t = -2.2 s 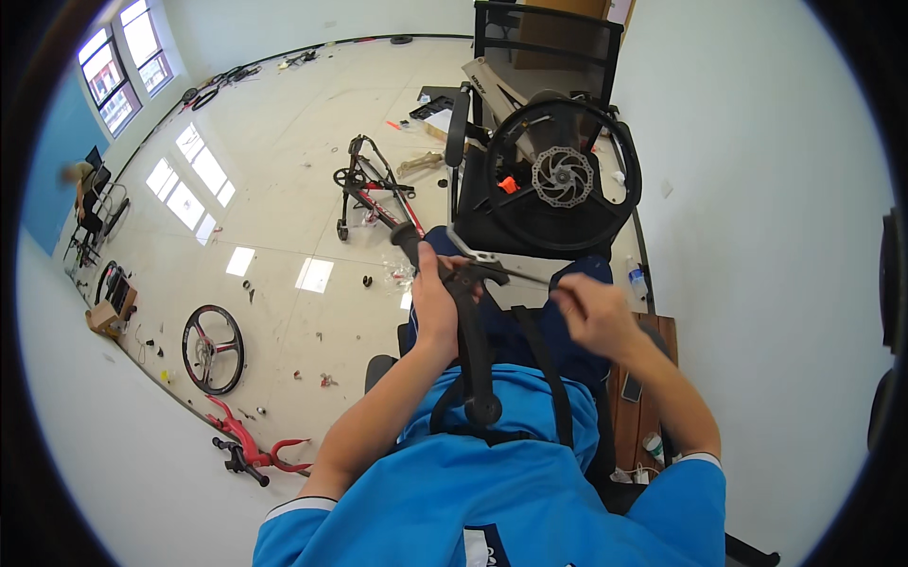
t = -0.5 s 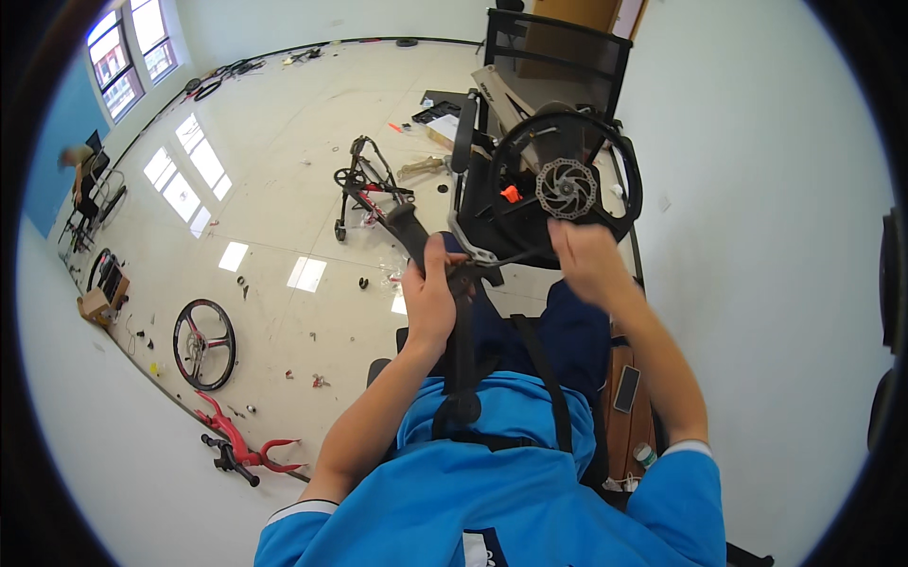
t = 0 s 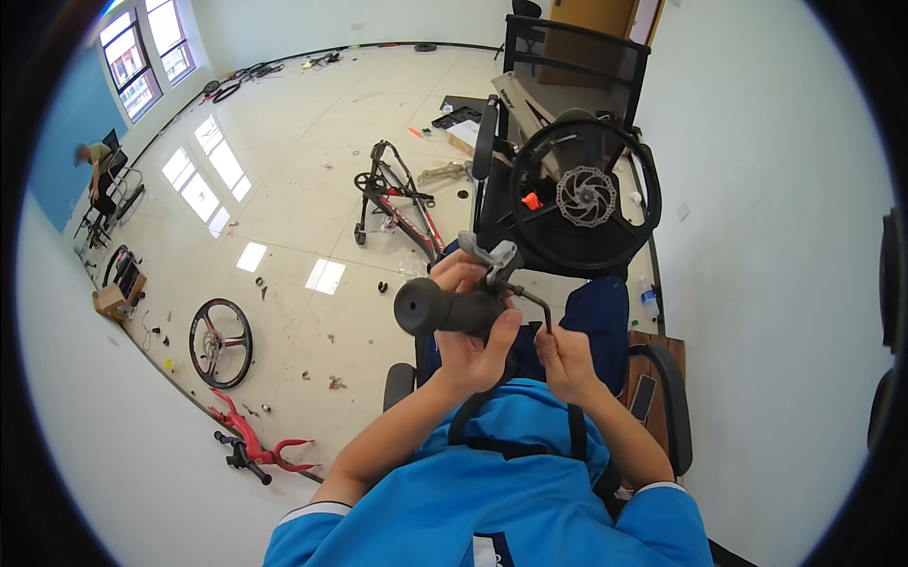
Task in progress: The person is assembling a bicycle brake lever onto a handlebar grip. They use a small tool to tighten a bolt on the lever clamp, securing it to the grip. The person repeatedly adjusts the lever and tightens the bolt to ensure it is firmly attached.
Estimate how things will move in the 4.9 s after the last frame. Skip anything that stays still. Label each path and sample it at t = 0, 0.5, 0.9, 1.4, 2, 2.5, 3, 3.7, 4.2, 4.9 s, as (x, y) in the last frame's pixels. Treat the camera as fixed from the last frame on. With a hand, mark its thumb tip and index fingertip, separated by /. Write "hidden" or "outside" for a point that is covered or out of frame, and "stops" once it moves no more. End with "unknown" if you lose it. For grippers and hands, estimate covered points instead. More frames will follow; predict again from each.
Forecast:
black handlebar with grip and brake lever: (480, 312) (487, 298) (491, 328) (494, 326) (499, 308) (509, 307) (487, 285) (531, 300) (474, 266) (483, 266)
black L-shaped hex key: (548, 319) (550, 308) (544, 318) (546, 319) (537, 348) (560, 305) (554, 247) (583, 240) (539, 226) (517, 306)
left hand: (507, 307)/(475, 266) (522, 297)/(508, 269) (522, 313)/(511, 286) (526, 313)/(517, 293) (524, 290)/(516, 280) (532, 304)/(524, 291) (512, 288)/(504, 294) (550, 323)/(543, 336) (497, 272)/(489, 289) (506, 271)/(494, 288)
right hand: (537, 334)/(538, 348) (550, 319)/(551, 336) (547, 316)/(549, 323) (553, 311)/(555, 317) (494, 407)/(500, 412) (563, 288)/(573, 286) (549, 195)/(556, 188) (585, 247)/(612, 217) (526, 240)/(574, 227) (505, 317)/(513, 330)

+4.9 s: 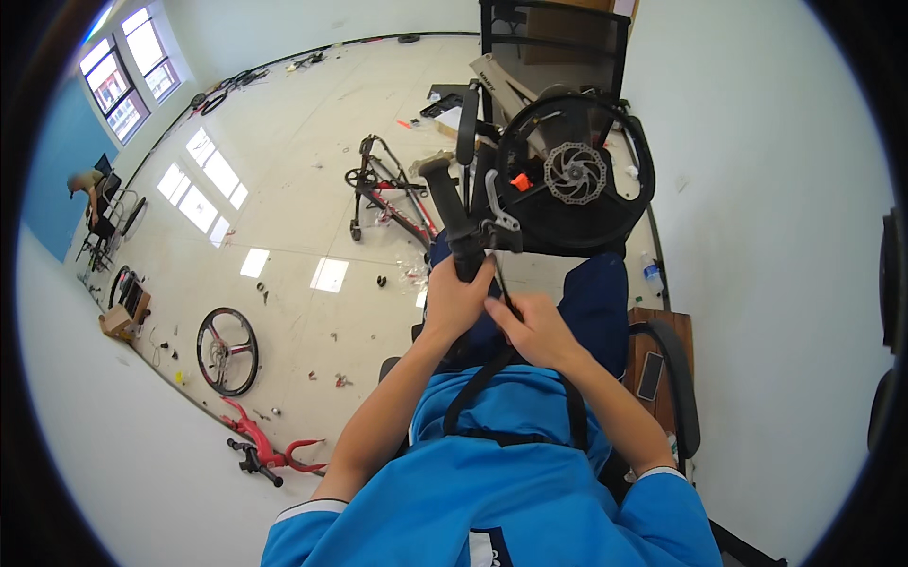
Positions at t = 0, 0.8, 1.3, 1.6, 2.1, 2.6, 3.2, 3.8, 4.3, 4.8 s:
black handlebar with grip and brake lever: (467, 252) (483, 264) (500, 270) (502, 272) (509, 279) (538, 315) (514, 295) (539, 324) (528, 309) (530, 314)
left hand: (490, 256)/(480, 274) (506, 275)/(493, 283) (504, 283)/(493, 270) (507, 289)/(499, 271) (517, 298)/(511, 286) (539, 340)/(531, 333) (542, 322)/(527, 331) (554, 360)/(545, 364) (548, 339)/(536, 346) (551, 340)/(537, 347)
right hand: (491, 303)/(502, 316) (507, 317)/(513, 325) (535, 270)/(524, 285) (536, 270)/(527, 293) (554, 239)/(569, 252) (578, 285)/(572, 275) (586, 264)/(589, 253) (582, 259)/(548, 232) (573, 255)/(562, 255) (569, 252)/(568, 284)

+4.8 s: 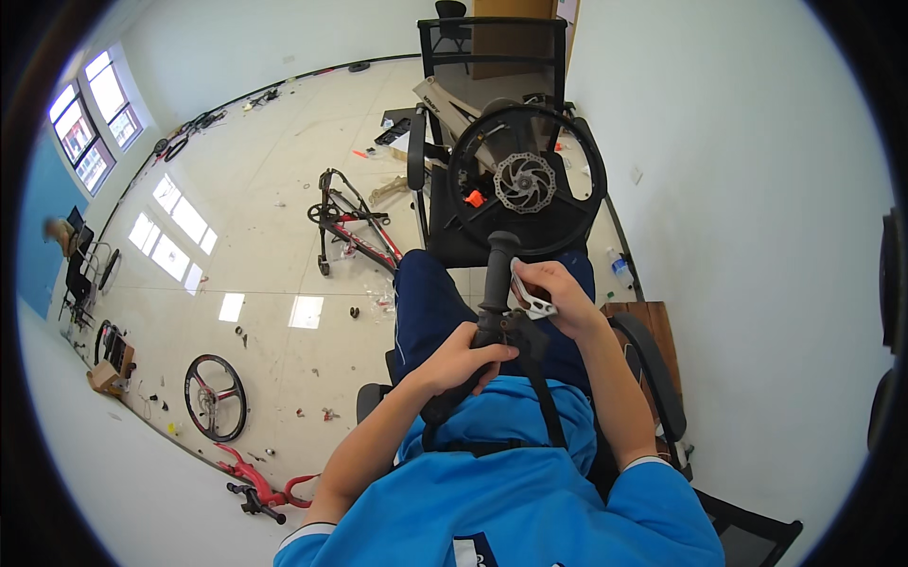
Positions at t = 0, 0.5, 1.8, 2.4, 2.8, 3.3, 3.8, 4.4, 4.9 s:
black handlebar with grip and brake lever: (490, 327) (455, 308) (474, 313) (500, 324) (508, 334) (498, 338) (497, 342) stops
black L-shaped hex key: hidden hidden hidden hidden hidden hidden (569, 327) (584, 305) (573, 313)
left hand: (513, 350)/(501, 358) (489, 322)/(486, 329) (506, 329)/(497, 339) (508, 331)/(469, 248) (515, 336)/(503, 288) (510, 335)/(487, 308) (509, 344)/(494, 313) (518, 349)/(505, 316) (516, 349)/(504, 315)
right hand: (519, 264)/(523, 294) (519, 326)/(521, 264) (544, 307)/(532, 303) (551, 314)/(542, 333) (544, 326)/(539, 344) (531, 331)/(526, 346) (612, 320)/(605, 300) (619, 290)/(610, 280) (597, 302)/(584, 291)

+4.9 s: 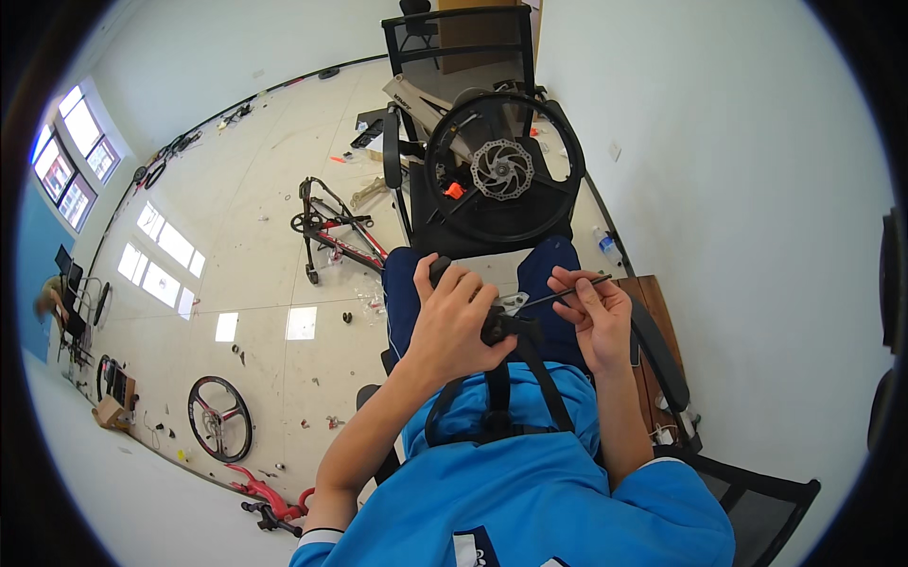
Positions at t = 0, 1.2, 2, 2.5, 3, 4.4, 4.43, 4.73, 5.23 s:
black L-shaped hex key: (562, 293) (576, 307) (576, 306) (561, 319) (570, 333) (569, 312) (569, 310) (559, 313) (560, 322)
left hand: (508, 335)/(492, 303) (527, 345)/(514, 309) (524, 349)/(515, 315) (526, 347)/(514, 316) (527, 345)/(516, 313) (537, 349)/(536, 300) (537, 349)/(536, 300) (529, 359)/(511, 298) (490, 330)/(504, 296)
right hand: (585, 281)/(571, 271) (583, 308)/(573, 297) (589, 303)/(572, 273) (580, 321)/(570, 309) (585, 357)/(576, 339) (566, 324)/(540, 302) (567, 317)/(541, 304) (567, 298)/(540, 312) (571, 312)/(543, 318)

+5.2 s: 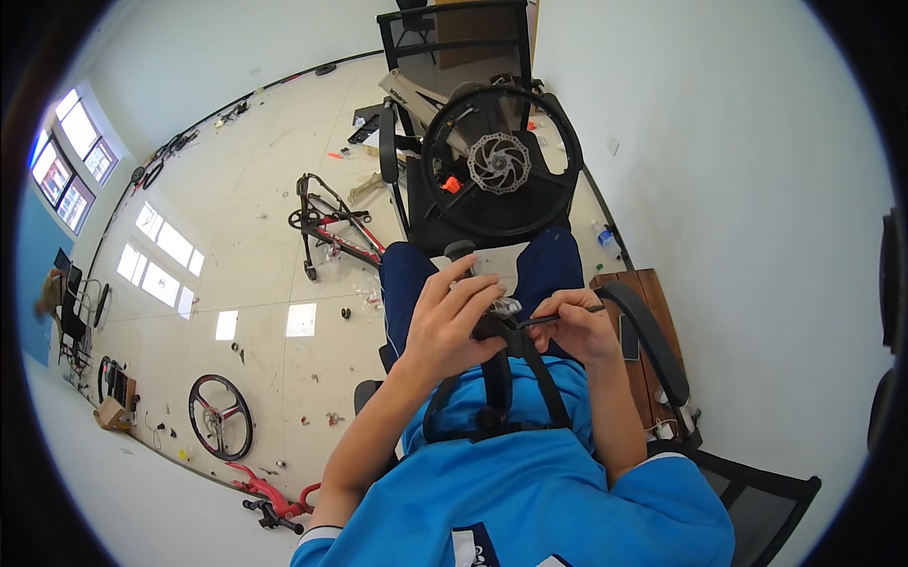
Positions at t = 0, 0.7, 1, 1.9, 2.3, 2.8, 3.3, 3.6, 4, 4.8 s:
black handlebar with grip and brake lever: (492, 330) (469, 299) (479, 303) (518, 284) (520, 286) (505, 298) (498, 306) (498, 302) (498, 285) (446, 271)
black L-shaped hex key: (558, 316) (567, 305) hidden hidden hidden hidden hidden hidden hidden (535, 300)
left hand: (487, 325)/(500, 291) (490, 296)/(465, 252) (475, 286)/(475, 263) (480, 292)/(473, 284) (483, 298)/(479, 288) (478, 303)/(476, 269) (479, 294)/(475, 259) (480, 290)/(468, 256) (488, 294)/(504, 302) (429, 269)/(462, 283)
right hand: (568, 306)/(540, 312) (603, 267)/(568, 292) (503, 322)/(482, 338) (503, 323)/(512, 316) (506, 322)/(509, 319) (509, 332)/(500, 337) (509, 318)/(496, 342) (505, 317)/(495, 336) (498, 322)/(498, 324) (564, 294)/(542, 291)

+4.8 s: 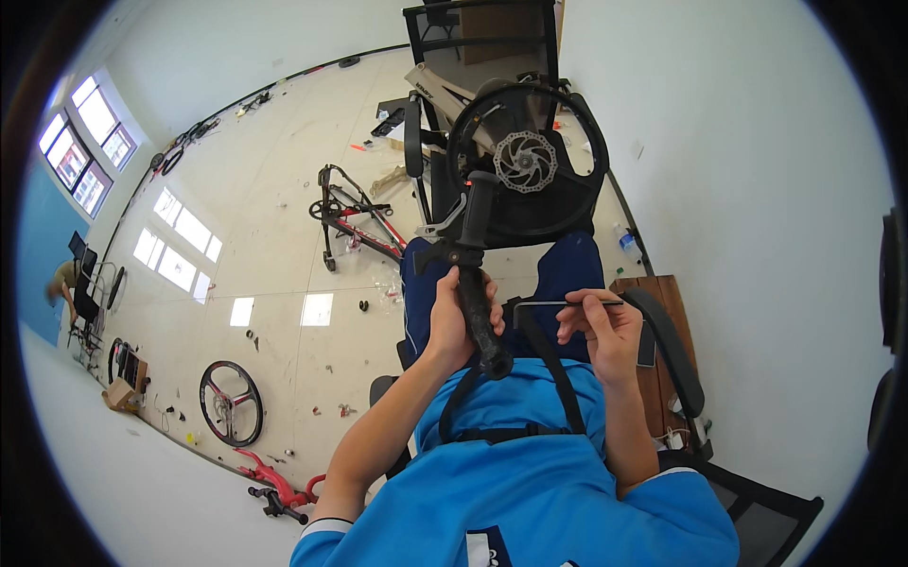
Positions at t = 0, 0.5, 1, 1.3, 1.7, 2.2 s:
black L-shaped hex key: (559, 303) (523, 326) (529, 341) (536, 348) (522, 328) (522, 344)
left hand: (453, 267)/(486, 282) (480, 278)/(495, 284) (483, 285)/(488, 275) (483, 285)/(487, 273) (471, 273)/(480, 275) (476, 272)/(495, 281)
right hand: (588, 299)/(567, 295) (507, 345)/(498, 320) (521, 364)/(513, 335) (512, 361)/(512, 342) (541, 343)/(538, 329) (536, 350)/(536, 341)

